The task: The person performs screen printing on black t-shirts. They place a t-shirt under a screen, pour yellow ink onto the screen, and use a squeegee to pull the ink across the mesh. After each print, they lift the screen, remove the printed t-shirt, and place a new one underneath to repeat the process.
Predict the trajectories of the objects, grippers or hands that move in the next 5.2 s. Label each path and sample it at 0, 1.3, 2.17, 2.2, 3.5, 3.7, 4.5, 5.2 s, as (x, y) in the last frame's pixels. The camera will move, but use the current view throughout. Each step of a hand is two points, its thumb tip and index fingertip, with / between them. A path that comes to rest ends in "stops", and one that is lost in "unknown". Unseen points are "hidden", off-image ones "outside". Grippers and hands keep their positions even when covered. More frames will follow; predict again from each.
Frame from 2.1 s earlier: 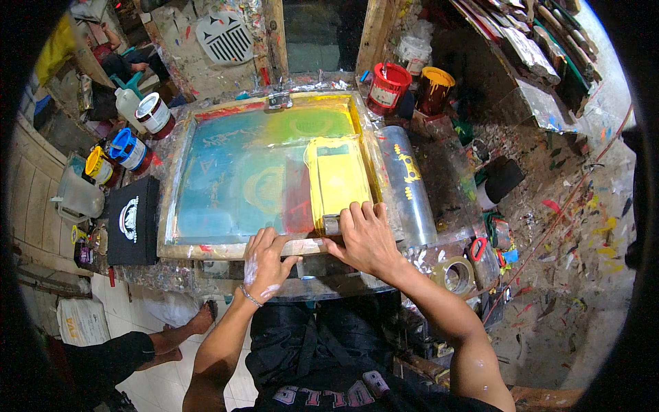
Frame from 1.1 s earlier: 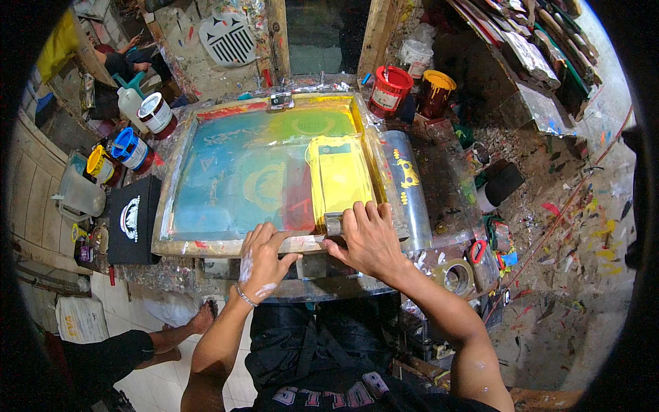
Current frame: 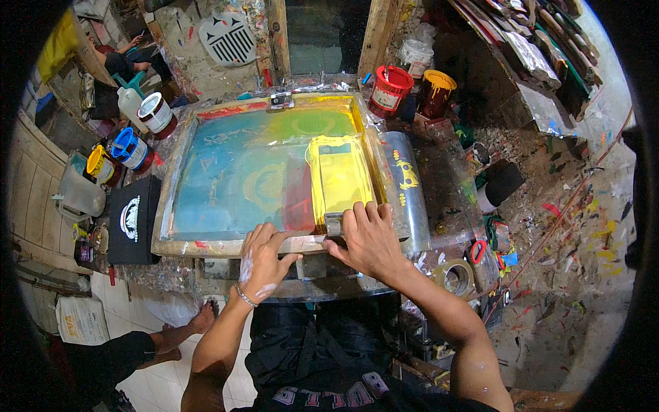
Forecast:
wooden screen printing frame: (274, 171) (274, 170) (272, 85) (274, 82) (235, 76) (229, 81) (279, 61) (275, 67)
black printed fabric piece: hidden hidden (327, 189) (327, 189) (123, 222) (124, 228) (153, 193) hidden
left hand: (299, 258)/(288, 236) (298, 258)/(288, 236) (401, 242)/(397, 219) (390, 241)/(389, 222) (116, 254)/(111, 250) (138, 247)/(128, 240) (298, 234)/(287, 196) (303, 245)/(288, 201)
right hand: (325, 244)/(353, 225) (326, 244)/(354, 225) (315, 24)/(380, 46) (315, 18)/(378, 42) outside/(380, 5) outside/(364, 3) outside outside

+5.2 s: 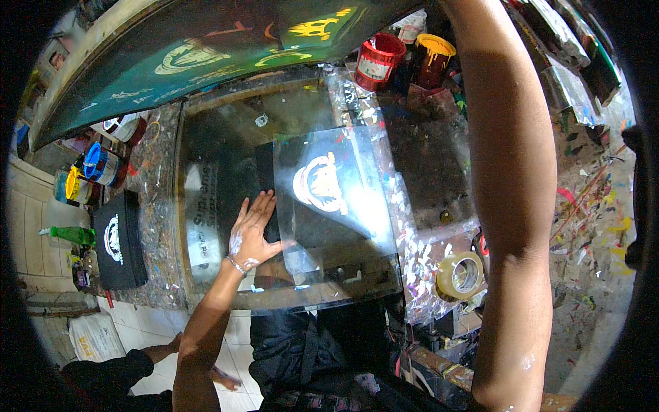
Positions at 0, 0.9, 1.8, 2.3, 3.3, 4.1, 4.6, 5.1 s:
wooden screen printing frame: (216, 49) (213, 51) (210, 52) (210, 52) (255, 177) (255, 176) (255, 176) (232, 129)
small squeegee: hidden hidden hidden hidden (324, 202) (312, 122) (331, 230) (323, 80)
left hand: (294, 245)/(271, 198) (294, 245)/(269, 194) (293, 248)/(269, 194) (287, 221)/(278, 199) (278, 274)/(267, 256) (279, 277)/(268, 260) (281, 271)/(269, 255) (217, 186)/(184, 169)
right hand: outside outside outside outside (344, 204)/(339, 192) (329, 131)/(320, 118) (342, 235)/(342, 225) (283, 112)/(357, 81)

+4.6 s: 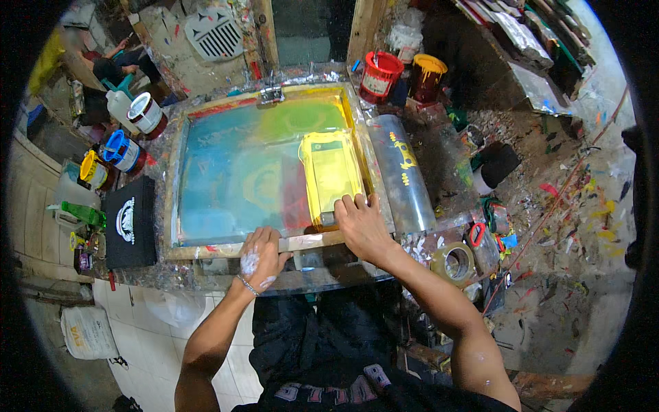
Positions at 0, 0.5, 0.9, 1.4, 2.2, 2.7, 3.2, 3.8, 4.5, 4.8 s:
wooden screen printing frame: (272, 170) (259, 124) (256, 68) (253, 67) (243, 69) (244, 60) (247, 56) (252, 57) (249, 57) (246, 58)
small squeegee: (336, 217) (340, 84) hidden hidden hidden hidden hidden hidden hidden hidden
clear film with yellow print: (403, 173) (403, 173) (403, 173) (403, 173) (403, 173) (403, 173) (346, 191) (338, 193) stops
black printed fabric piece: (321, 184) (321, 184) (321, 184) (323, 182) (197, 214) (130, 229) stops
left hand: (289, 256)/(278, 241) (253, 157)/(230, 139) (383, 228)/(384, 211) (325, 230)/(328, 221) (164, 241)/(161, 237) (194, 232)/(182, 218) (337, 224)/(332, 212) (299, 240)/(282, 197) stops
right hand: (346, 223)/(345, 213) (311, 104)/(362, 87) outside/(361, 12) outside outside outside outside outside outside outside

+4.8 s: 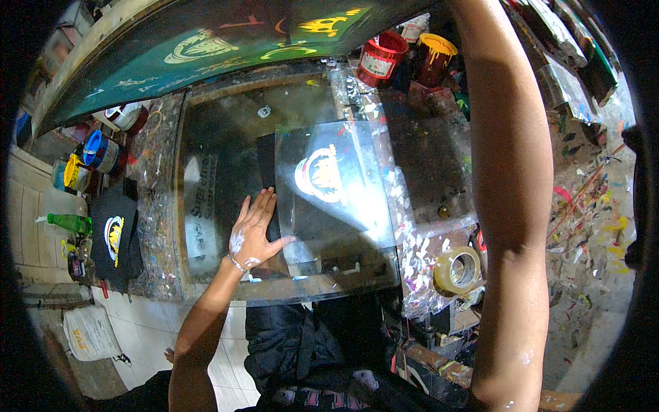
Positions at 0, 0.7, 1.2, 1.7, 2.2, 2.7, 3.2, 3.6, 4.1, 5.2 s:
wooden screen printing frame: (221, 39) (220, 42) (219, 42) (220, 42) (223, 41) (236, 127) (254, 168) (257, 166) (257, 166) (225, 47)
small squeegee: hidden hidden hidden hidden hidden (339, 87) (325, 190) (317, 141) (319, 160) hidden
left hand: (292, 240)/(271, 194) (284, 232)/(264, 185) (282, 231)/(265, 183) (285, 230)/(263, 183) (287, 210)/(278, 190) (218, 187)/(180, 127) (274, 263)/(265, 245) (275, 266)/(264, 250) (276, 267)/(266, 250) (405, 231)/(397, 204)
right hand: outside outside outside outside outside (301, 128)/(358, 90) (344, 195)/(340, 182) (334, 146)/(329, 136) (334, 161)/(330, 150) outside

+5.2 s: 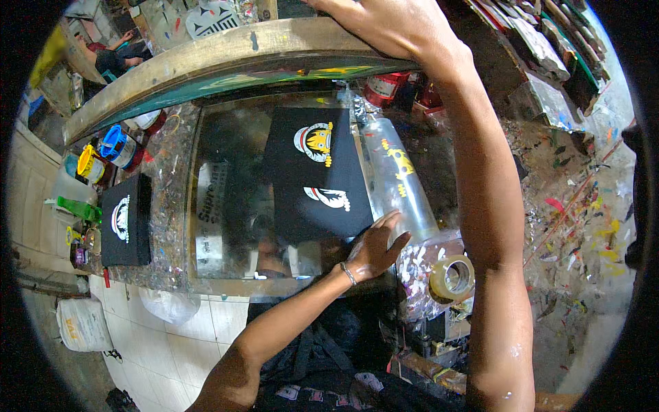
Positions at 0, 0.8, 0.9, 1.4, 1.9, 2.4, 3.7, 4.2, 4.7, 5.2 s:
wooden screen printing frame: (257, 64) (230, 60) (214, 64) (224, 64) (234, 57) (252, 50) (249, 54) (249, 55) (253, 131) (269, 172)
small squeegee: hidden hidden hidden hidden hidden hidden hidden hidden (344, 97) (330, 197)
clear film with yellow print: (398, 175) (398, 175) (398, 175) (398, 175) (382, 179) (407, 173) stops
black printed fabric piece: (311, 146) (266, 196) (239, 213) (123, 233) stops
black printed fabric piece: (323, 206) (323, 206) (323, 206) (323, 206) (323, 206) (318, 190) (319, 191) (321, 197) stops
left hand: (403, 238)/(396, 214) (237, 220)/(238, 219) (212, 229)/(211, 227) (124, 273)/(117, 270) (399, 243)/(398, 205) (294, 235)/(281, 193) (295, 238)/(280, 191) (298, 220)/(287, 197) (245, 186)/(226, 137) (279, 263)/(271, 245)
right hand: outside/(373, 16) outside outside outside outside outside outside outside (316, 122)/(366, 99) (349, 195)/(343, 182)

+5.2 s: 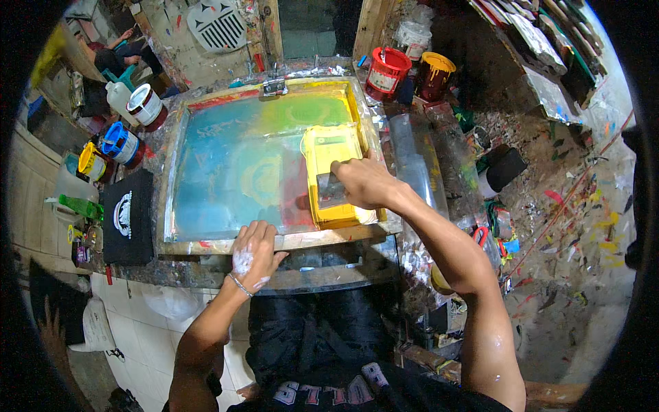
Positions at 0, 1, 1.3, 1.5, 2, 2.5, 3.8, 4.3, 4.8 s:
wooden screen printing frame: (272, 165) (273, 166) (273, 166) (273, 166) (263, 133) (253, 90) (242, 48) (256, 48) (252, 45)
small squeegee: (333, 188) (325, 133) (333, 211) (337, 217) (342, 123) (342, 27) hidden hidden hidden
clear film with yellow print: (414, 165) (414, 165) (414, 165) (414, 165) (414, 165) (414, 165) (414, 165) (364, 181) (338, 194)
black printed fabric piece: (324, 189) (324, 189) (324, 189) (324, 189) (324, 189) (322, 153) (124, 220) stops
left hand: (282, 256)/(274, 237) (284, 260)/(276, 243) (282, 257)/(274, 241) (283, 254)/(274, 237) (256, 185)/(234, 143) (330, 204)/(328, 188) (149, 248)/(136, 242) (354, 226)/(352, 208) (297, 237)/(283, 188)
right hand: (351, 187)/(345, 174) (339, 140)/(333, 128) (347, 213)/(344, 203) (344, 223)/(347, 213) (311, 141)/(364, 121) (306, 42)/(365, 40) outside outside outside

